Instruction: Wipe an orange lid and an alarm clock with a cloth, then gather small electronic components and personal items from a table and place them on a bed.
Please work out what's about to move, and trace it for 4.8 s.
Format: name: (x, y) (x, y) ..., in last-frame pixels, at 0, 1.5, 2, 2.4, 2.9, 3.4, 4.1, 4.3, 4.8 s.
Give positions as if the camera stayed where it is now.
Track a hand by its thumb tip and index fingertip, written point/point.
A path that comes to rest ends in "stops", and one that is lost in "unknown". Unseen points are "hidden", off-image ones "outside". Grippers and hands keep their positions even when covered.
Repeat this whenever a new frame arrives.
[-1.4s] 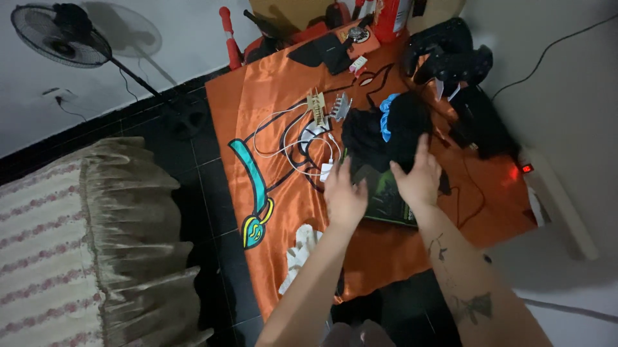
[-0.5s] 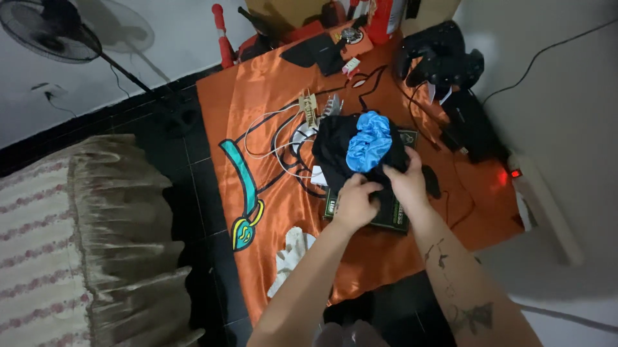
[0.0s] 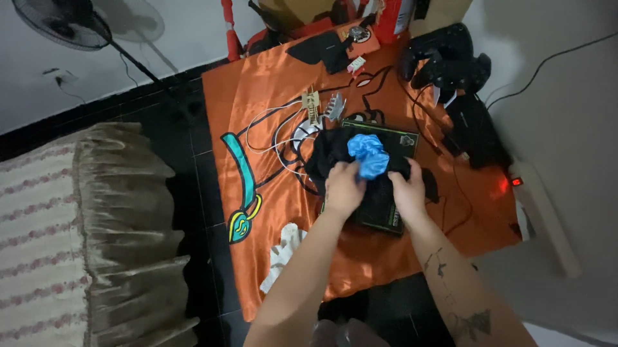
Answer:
black fabric cap: (352, 169) (344, 151) (345, 154) (347, 157) (341, 151) (340, 151) (335, 152) (328, 154) (292, 173)
blue satin scrunchie: (368, 156) (349, 122) (350, 123) (353, 124) (351, 124) (348, 119) (334, 113) (327, 114) (277, 129)
beige claw hair clip: (311, 104) (311, 104) (311, 104) (316, 102) (311, 104) (315, 102) (310, 112) (300, 115) (262, 140)
left hand: (359, 178)/(356, 160) (329, 114)/(316, 97) (336, 113)/(327, 101) (335, 114)/(326, 103) (321, 107)/(319, 105) (310, 110)/(300, 94) (301, 124)/(295, 114) (289, 135)/(281, 124) (255, 170)/(236, 157)
right hand: (392, 173)/(402, 158) (360, 128)/(364, 108) (361, 125)/(366, 109) (364, 127)/(368, 111) (362, 121)/(372, 103) (358, 117)/(366, 107) (347, 109)/(350, 98) (339, 111)/(341, 101) (288, 130)/(292, 115)

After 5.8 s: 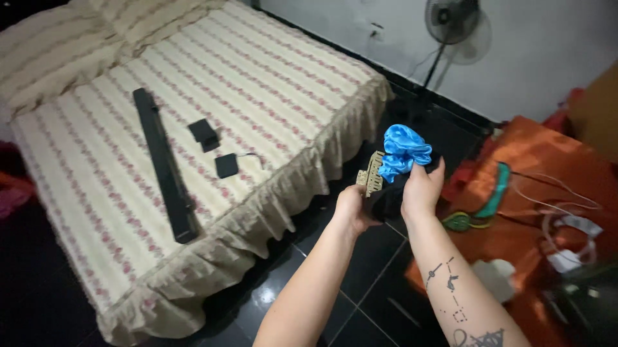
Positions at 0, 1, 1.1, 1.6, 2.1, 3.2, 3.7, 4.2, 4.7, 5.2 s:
black fabric cap: (394, 193) (276, 166) (273, 156) (274, 123) (264, 122) (242, 115) stops
blue satin scrunchie: (405, 151) (289, 142) (285, 132) (283, 105) (266, 99) (259, 104) (255, 109) stops
beige claw hair clip: (371, 173) (258, 146) (255, 138) (245, 110) (247, 100) (249, 108) (243, 108) stops
left hand: (366, 188)/(372, 184) (256, 151)/(256, 150) (257, 146)/(258, 145) (244, 116)/(247, 117) (246, 104)/(248, 105) (243, 106)/(238, 108) (270, 93)/(269, 96) (328, 97)/(327, 98) (405, 132)/(404, 133) (496, 219)/(495, 219)
right hand: (417, 154)/(424, 145) (284, 154)/(278, 154) (281, 143)/(277, 140) (281, 119)/(277, 117) (262, 111)/(265, 111) (264, 108)/(269, 104) (282, 95)/(284, 96) (329, 98)/(329, 97) (411, 132)/(411, 131) (508, 223)/(507, 220)

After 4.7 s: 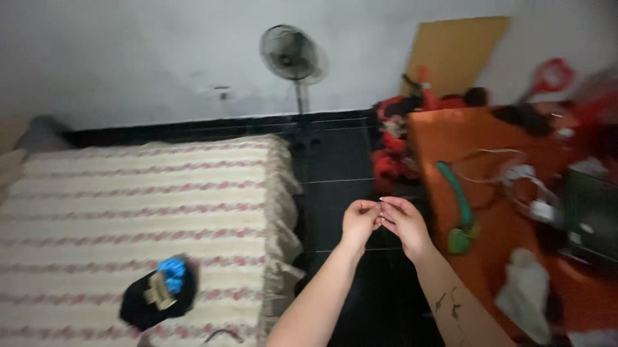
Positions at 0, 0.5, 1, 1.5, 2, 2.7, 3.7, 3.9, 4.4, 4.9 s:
gray claw hair clip: hidden (595, 167) (595, 167) (595, 167) (595, 167) (595, 167) (595, 162) (603, 161) (604, 160) (611, 154)
small red and white clip: hidden (565, 134) (565, 134) (565, 134) (565, 134) (565, 134) (565, 134) (570, 133) (559, 145) (573, 145)
left hand: (378, 205)/(377, 206) (520, 235)/(516, 234) (600, 249)/(597, 249) (608, 230)/(603, 230) (601, 204)/(596, 206) (601, 193)/(587, 188) (585, 154)/(580, 142) (584, 152)/(586, 132) (569, 156)/(570, 148) (586, 166)/(588, 150)
right hand: (387, 205)/(382, 200) (546, 241)/(534, 234) outside outside outside (607, 198)/outside (596, 163)/(599, 155) (599, 161)/(607, 153) (603, 162)/(613, 154) (609, 154)/(617, 147)

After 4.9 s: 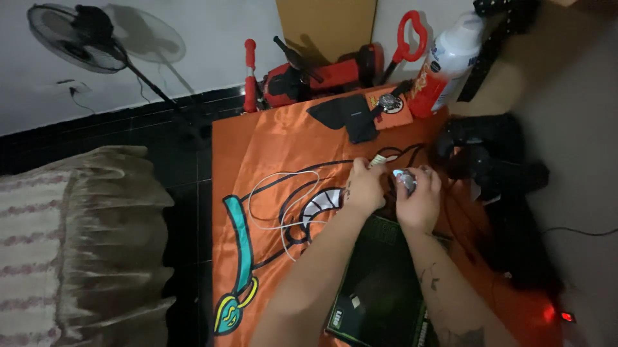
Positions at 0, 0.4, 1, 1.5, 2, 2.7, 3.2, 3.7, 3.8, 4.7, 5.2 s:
gray claw hair clip: (405, 180) (401, 185) (324, 215) (233, 290) outside outside outside outside outside outside outside
small red and white clip: (378, 161) (367, 169) (292, 213) (204, 292) outside outside outside outside outside outside outside
left hand: (379, 196)/(386, 172) (360, 178)/(353, 155) (296, 220)/(289, 212) (213, 291)/(206, 282) outside outside outside outside outside outside outside
right hand: (400, 182)/(412, 170) (394, 181)/(405, 176) (338, 203)/(335, 198) (239, 268)/(232, 268) outside outside outside outside outside outside outside

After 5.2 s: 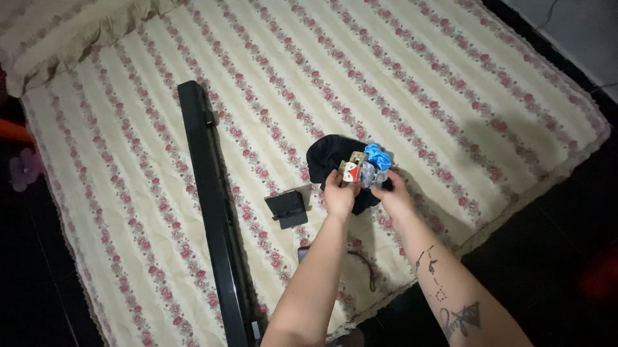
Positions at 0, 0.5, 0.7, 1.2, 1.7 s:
left hand: (353, 182)/(336, 169) (372, 191)/(363, 187) (405, 196)/(398, 190) (532, 252)/(522, 241) outside
right hand: (370, 188)/(387, 172) (389, 195)/(401, 188) (413, 201)/(419, 194) (550, 263)/(540, 254) outside

